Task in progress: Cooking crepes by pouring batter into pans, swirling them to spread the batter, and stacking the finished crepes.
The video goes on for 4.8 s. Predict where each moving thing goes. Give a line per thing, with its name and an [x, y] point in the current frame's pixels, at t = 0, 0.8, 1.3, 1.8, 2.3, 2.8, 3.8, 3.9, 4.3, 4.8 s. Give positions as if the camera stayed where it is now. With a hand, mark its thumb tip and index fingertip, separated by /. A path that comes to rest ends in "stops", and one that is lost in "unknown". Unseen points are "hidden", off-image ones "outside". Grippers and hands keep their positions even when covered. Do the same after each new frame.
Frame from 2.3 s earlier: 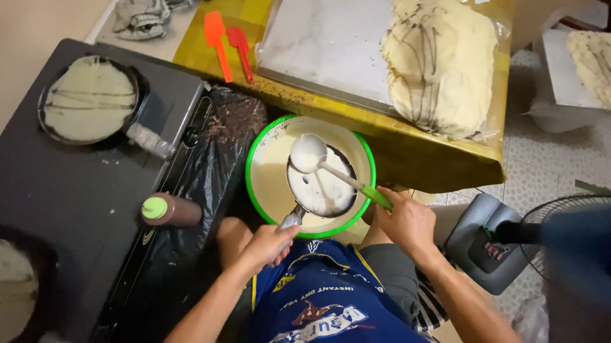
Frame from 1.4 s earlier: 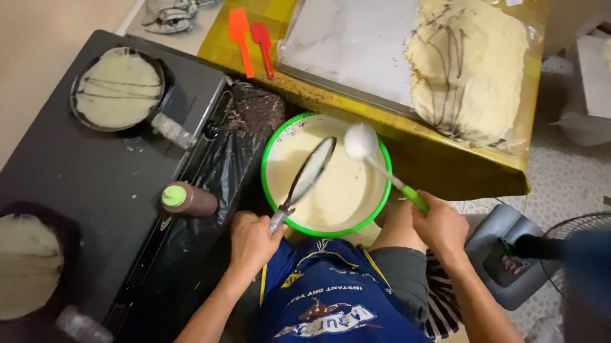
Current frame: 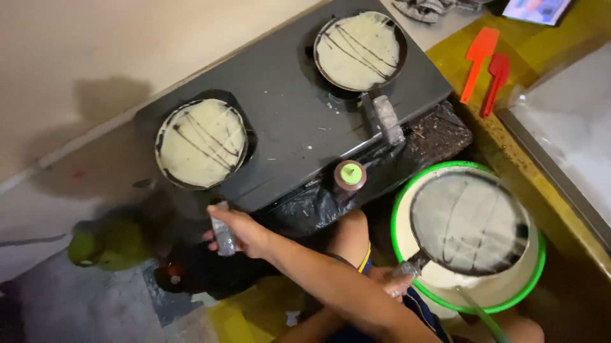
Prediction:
black crepe pan with wrapped handle: [468, 223] [197, 136] [197, 139] [196, 142] stops
black crepe pan with wrapped handle: [201, 144] [458, 207] outside outside [560, 197] [309, 181] [542, 320] [542, 315] [376, 162] [392, 167]
chocolate squeeze bottle with green cap: [349, 180] [349, 180] [349, 180] [349, 180] [349, 180] [407, 221] [559, 330] outside [476, 235] hidden
left hand: [380, 243]/[371, 250] [214, 195]/[226, 207] unknown
right hand: [210, 208]/[216, 217] [494, 319]/[459, 286] outside outside [475, 273]/[436, 279] [332, 189]/[349, 163] outside/[576, 341] outside [451, 229]/[474, 214] [368, 216]/[387, 189]

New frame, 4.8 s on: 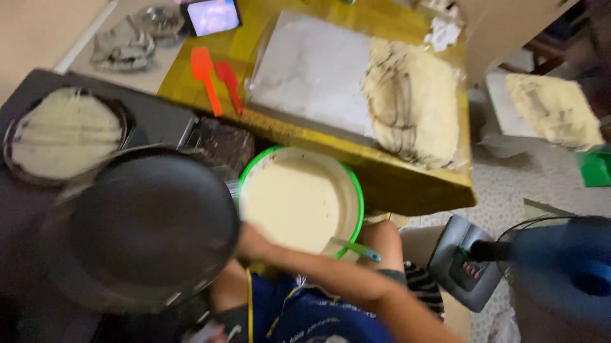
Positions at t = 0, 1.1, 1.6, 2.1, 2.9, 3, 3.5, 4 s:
black crepe pan with wrapped handle: [148, 229] [300, 201] [280, 192] [293, 177] [342, 194] [344, 190] [350, 208] [307, 206]
ladle with green handle: [353, 248] [359, 217] [347, 186] [350, 209] [388, 183] [385, 186] [368, 200] [363, 228]
left hand: [239, 313]/[242, 315] [275, 250]/[271, 266] [261, 249]/[265, 267] [304, 250]/[307, 264] [316, 261]/[310, 270] [320, 261]/[316, 270] [320, 278]/[316, 292] [284, 268]/[263, 268]
right hand: [225, 253]/[224, 218] [402, 239]/[402, 223] [399, 221]/[395, 201] [414, 236]/[404, 225] [433, 223]/[434, 203] [433, 222]/[434, 202] [413, 235]/[414, 216] [394, 248]/[394, 234]

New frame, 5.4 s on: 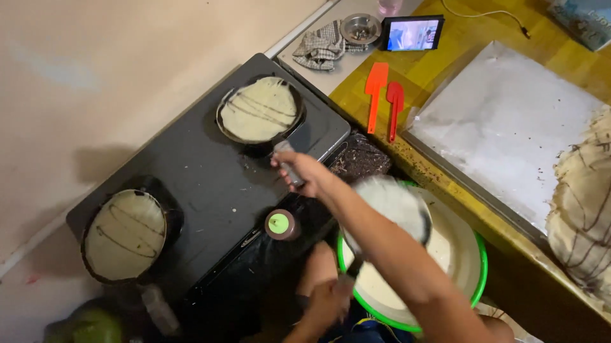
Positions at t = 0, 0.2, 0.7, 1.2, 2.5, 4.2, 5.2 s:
black crepe pan with wrapped handle: [387, 219] [316, 143] [255, 113] stops
black crepe pan with wrapped handle: [259, 110] [321, 73] [503, 245] outside [235, 229] hidden [398, 242]
ladle with green handle: hidden [443, 329] [443, 329] [443, 329] [443, 329] [443, 329] [480, 311]
chocolate squeeze bottle with green cap: [282, 226] [282, 226] [282, 226] [282, 226] [344, 242] hidden [281, 229]
left hand: [351, 281]/[349, 298] [322, 200]/[323, 214] [274, 151]/[285, 163] [311, 232]/[344, 245] [257, 326]/[256, 333] unknown
right hand: [274, 157]/[275, 165] [361, 160]/[353, 165] outside/[496, 333] outside [334, 239]/[353, 214] [299, 248]/[308, 225] outside

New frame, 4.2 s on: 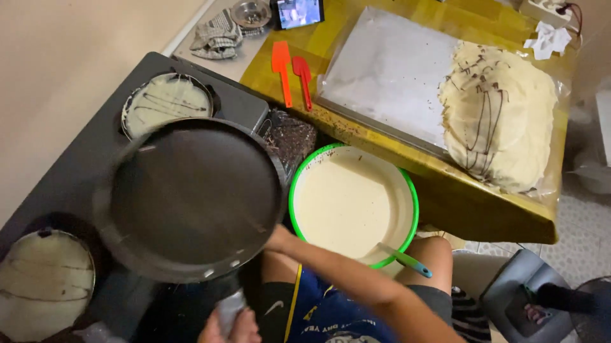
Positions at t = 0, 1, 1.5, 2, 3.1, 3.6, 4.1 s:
black crepe pan with wrapped handle: hidden [343, 195] [327, 179] [344, 180] [387, 203] [399, 202] [356, 195]
ladle with green handle: [403, 258] [421, 225] [401, 193] [409, 205] [437, 208] [437, 205] [443, 208]
right hand: [257, 234]/[258, 210] [467, 252]/[462, 235] [449, 237]/[443, 215] [483, 245]/[457, 228] [492, 256]/[481, 232] [501, 257]/[482, 233] [477, 254]/[478, 234]

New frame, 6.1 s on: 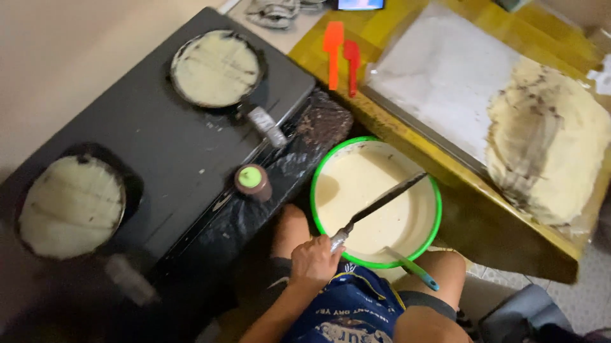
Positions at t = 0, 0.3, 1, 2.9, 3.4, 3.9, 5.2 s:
black crepe pan with wrapped handle: [72, 207] [72, 207] [92, 193] [536, 121] [220, 141] hidden [199, 169]
black crepe pan with wrapped handle: [388, 198] [377, 190] [337, 185] hidden [89, 210] stops
chocolate squeeze bottle with green cap: [253, 183] [253, 183] [253, 183] [253, 183] [263, 179] [272, 174] [326, 191]
left hand: [343, 246]/[325, 245] [341, 243]/[324, 244] [304, 238]/[302, 244] [312, 230]/[300, 217] [293, 254]/[289, 239] unknown

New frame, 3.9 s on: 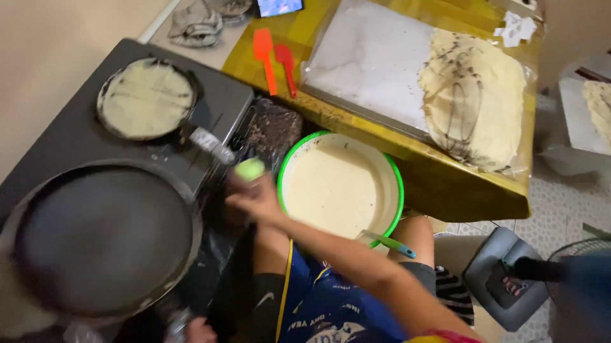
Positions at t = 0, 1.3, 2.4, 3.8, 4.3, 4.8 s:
black crepe pan with wrapped handle: hidden [167, 203] [328, 190] [335, 161] [359, 203] [368, 196]
ladle with green handle: [388, 242] hidden [410, 203] [379, 199] [382, 204] [401, 189]
chocolate squeeze bottle with green cap: [243, 189] [298, 192] [221, 216] stops
right hand: [229, 201]/[242, 174] [290, 206]/[298, 182] [452, 223]/[448, 218] [445, 238]/[429, 216] [424, 239]/[419, 220] [452, 236]/[448, 210]

